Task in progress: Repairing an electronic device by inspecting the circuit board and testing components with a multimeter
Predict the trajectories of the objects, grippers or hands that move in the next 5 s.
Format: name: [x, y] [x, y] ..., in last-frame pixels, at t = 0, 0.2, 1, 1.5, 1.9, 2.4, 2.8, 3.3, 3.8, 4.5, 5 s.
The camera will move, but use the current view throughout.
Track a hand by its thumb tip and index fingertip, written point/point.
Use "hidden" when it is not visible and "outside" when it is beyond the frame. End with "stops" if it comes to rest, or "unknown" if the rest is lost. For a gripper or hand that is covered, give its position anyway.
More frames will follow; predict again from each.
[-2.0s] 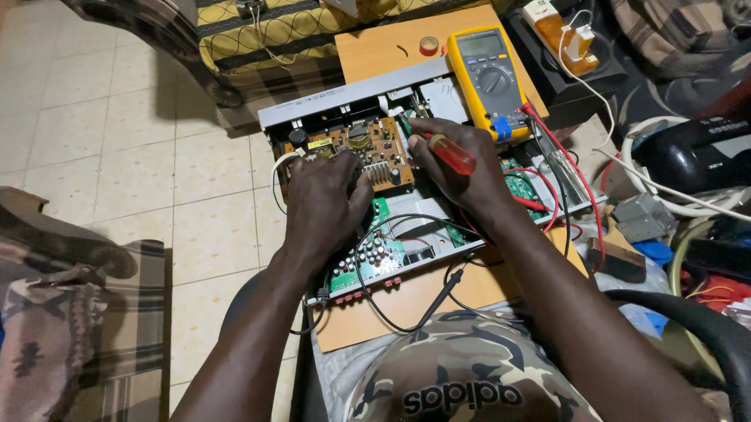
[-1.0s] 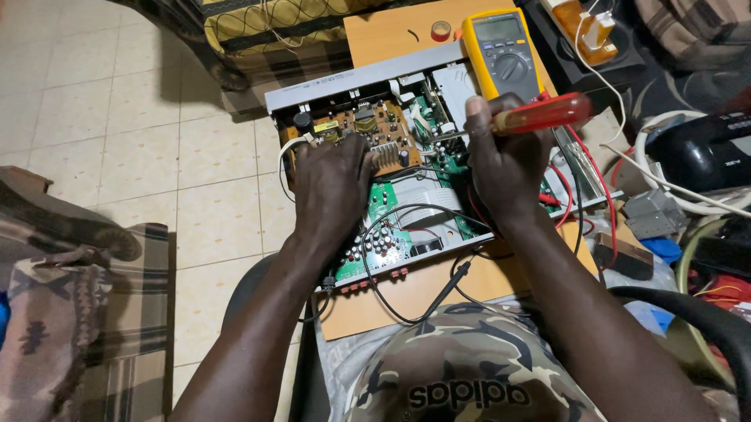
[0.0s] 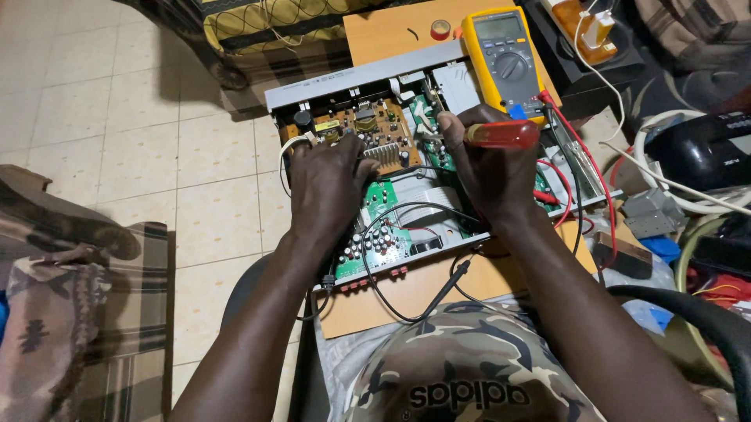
red-handled screwdriver: [473, 136] [476, 130] [512, 129] [391, 163] [391, 165] [393, 165] [390, 161] [392, 157] [390, 157] [388, 160] [387, 164]
left hand: [378, 167]/[360, 159] [379, 167]/[361, 161] [338, 140]/[334, 132] [278, 134]/[268, 153] [277, 132]/[290, 171] [285, 134]/[292, 159] [284, 136]/[291, 160] [281, 133]/[284, 169] [282, 136]/[285, 170] [291, 145]/[287, 163] [295, 145]/[287, 164]
right hand: [439, 118]/[456, 140] [451, 112]/[453, 136] [490, 101]/[489, 118] [396, 170]/[376, 144] [404, 174]/[387, 157] [406, 172]/[388, 151] [404, 169]/[383, 150] [409, 166]/[389, 148] [411, 167]/[387, 149] [396, 168]/[380, 149] [397, 170]/[381, 153]

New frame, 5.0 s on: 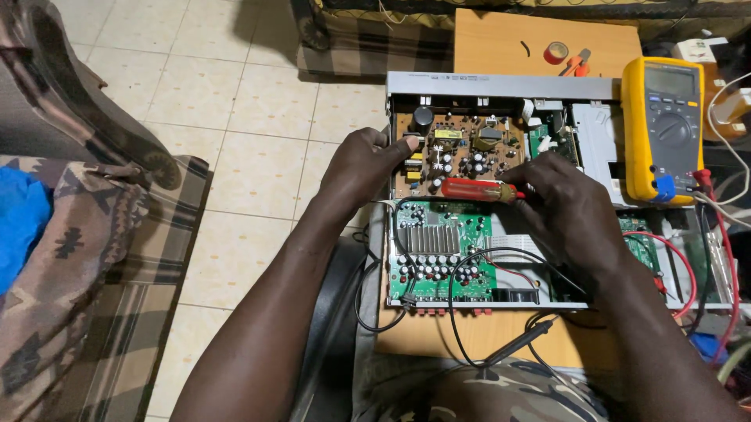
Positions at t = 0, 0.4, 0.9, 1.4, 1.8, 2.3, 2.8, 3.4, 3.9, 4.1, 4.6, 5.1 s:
red-handled screwdriver: [507, 192] [510, 188] [509, 187] [512, 186] [511, 186] [510, 186] [576, 159] [744, 149] [723, 139] [708, 137] [692, 140] [674, 150]
left hand: [415, 141]/[394, 157] [418, 133]/[392, 156] [412, 133]/[394, 153] [411, 128]/[389, 153] [409, 137]/[390, 155] [417, 133]/[391, 150] [419, 133]/[393, 149] [416, 131]/[393, 155] [435, 113]/[434, 101] [513, 179]/[517, 162] [523, 177]/[515, 168] [509, 182]/[501, 166]
right hand: [516, 201]/[506, 179] [520, 204]/[508, 175] [522, 202]/[511, 175] [526, 207]/[510, 173] [523, 202]/[511, 175] [521, 201]/[509, 178] [572, 165]/[558, 162] [716, 147]/[664, 140] [685, 131]/[622, 150] [673, 130]/[616, 147] [662, 127]/[610, 141] [646, 137]/[594, 161]

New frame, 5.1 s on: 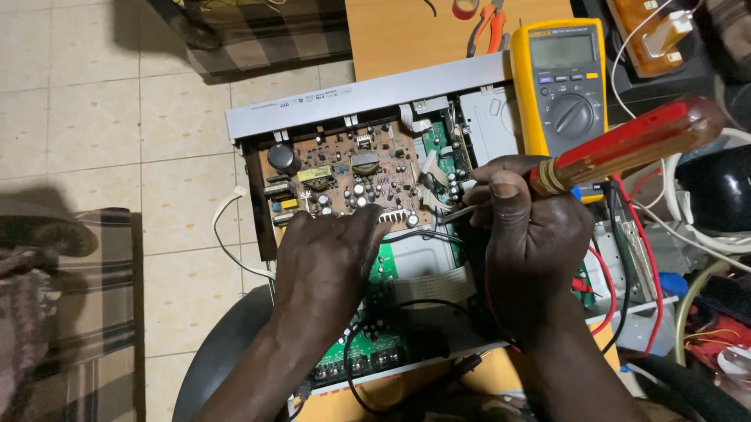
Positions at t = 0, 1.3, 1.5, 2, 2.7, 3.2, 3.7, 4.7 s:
red-handled screwdriver: [548, 178] [637, 215] [631, 223] [603, 242] [616, 253] [582, 245] [562, 248] [548, 246]
left hand: [388, 226]/[375, 210] [389, 277]/[397, 249] [386, 272]/[397, 242] [377, 264]/[393, 225] [396, 276]/[401, 225] [389, 280]/[389, 206] [389, 283]/[399, 221] [370, 265]/[329, 195]
right hand: [509, 174]/[471, 192] [575, 219]/[573, 179] [559, 231]/[557, 200] [524, 250]/[533, 218] [546, 250]/[543, 219] [502, 256]/[501, 228] [481, 263]/[479, 236] [472, 264]/[463, 230]

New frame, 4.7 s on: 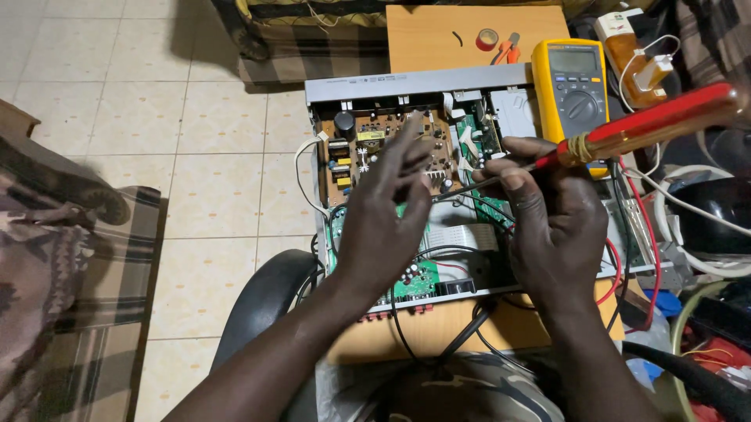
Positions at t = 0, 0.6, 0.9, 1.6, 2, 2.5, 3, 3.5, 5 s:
red-handled screwdriver: [573, 151] [368, 143] [343, 149] [328, 146] [334, 157] [334, 162] [328, 163] [327, 151] [316, 156]
left hand: [426, 184]/[409, 113] [258, 126]/[294, 126] [255, 127]/[300, 130] [266, 125]/[305, 126] [266, 122]/[309, 123] [269, 123]/[310, 124] [277, 117]/[310, 123] [360, 130]/[339, 144] [274, 118]/[301, 132]
right hand: [514, 167]/[505, 150] [352, 171]/[337, 140] [342, 176]/[313, 148] [319, 174]/[312, 168] [320, 172]/[321, 161] [319, 181]/[328, 169] [317, 187]/[323, 181] [347, 194]/[341, 181] [358, 194]/[280, 106]

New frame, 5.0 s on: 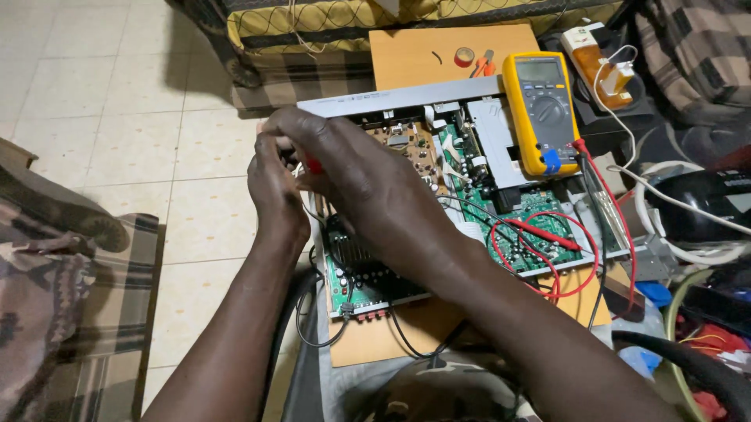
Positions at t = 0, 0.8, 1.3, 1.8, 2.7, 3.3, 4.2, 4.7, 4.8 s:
red-handled screwdriver: [310, 164] [524, 172] [517, 185] [525, 182] [459, 210] [387, 214] [383, 221] [392, 218] [397, 221]
white-sleeved power wire with connector: hidden [306, 165] [325, 173] hidden hidden hidden hidden hidden hidden
left hand: [269, 138]/[295, 149] [273, 132]/[314, 156] [338, 163]/[338, 159] [379, 192]/[381, 185] [399, 190]/[389, 181] [392, 178]/[371, 131] [374, 194]/[381, 167] [382, 200]/[392, 173] [380, 200]/[390, 173]
right hand: [349, 197]/[277, 122] [536, 185]/[575, 185] [531, 202]/[559, 199] [532, 202]/[561, 201] [473, 233]/[496, 245] [387, 267]/[398, 262] [373, 287]/[376, 256] [386, 276]/[389, 248] [407, 279]/[412, 251]

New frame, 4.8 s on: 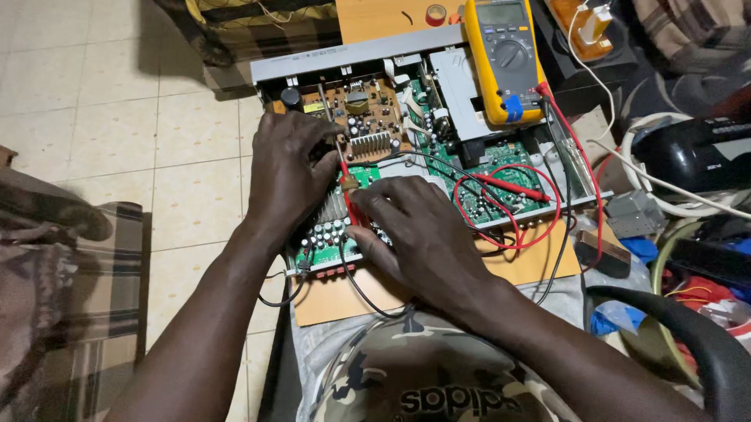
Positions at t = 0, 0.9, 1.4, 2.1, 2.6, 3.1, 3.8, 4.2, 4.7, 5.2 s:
red multimeter probe: [513, 188] [546, 183] [557, 137] [634, 150] [594, 93] [578, 111] [516, 135] [488, 164] [538, 123] [531, 139]
black multimeter probe: [425, 284] [425, 284] [425, 284] [426, 288] [453, 325] [505, 177] [449, 201] [474, 249] [362, 166] [412, 157]
left hand: [335, 158]/[341, 128] [329, 140]/[332, 116] [330, 140]/[333, 121] [385, 315]/[375, 291] [443, 352]/[443, 357] [393, 187]/[432, 160] [418, 226]/[436, 217] [488, 276]/[458, 180] [416, 150]/[412, 139] [455, 139]/[447, 134]
right hand: [352, 229]/[355, 200] [522, 184]/[513, 184] [522, 138]/[527, 123] [562, 166]/[582, 148] [611, 133]/[592, 97] [600, 179]/[539, 149] [494, 200]/[492, 149] [478, 224]/[464, 197] [550, 149]/[544, 131] [528, 140]/[527, 147]

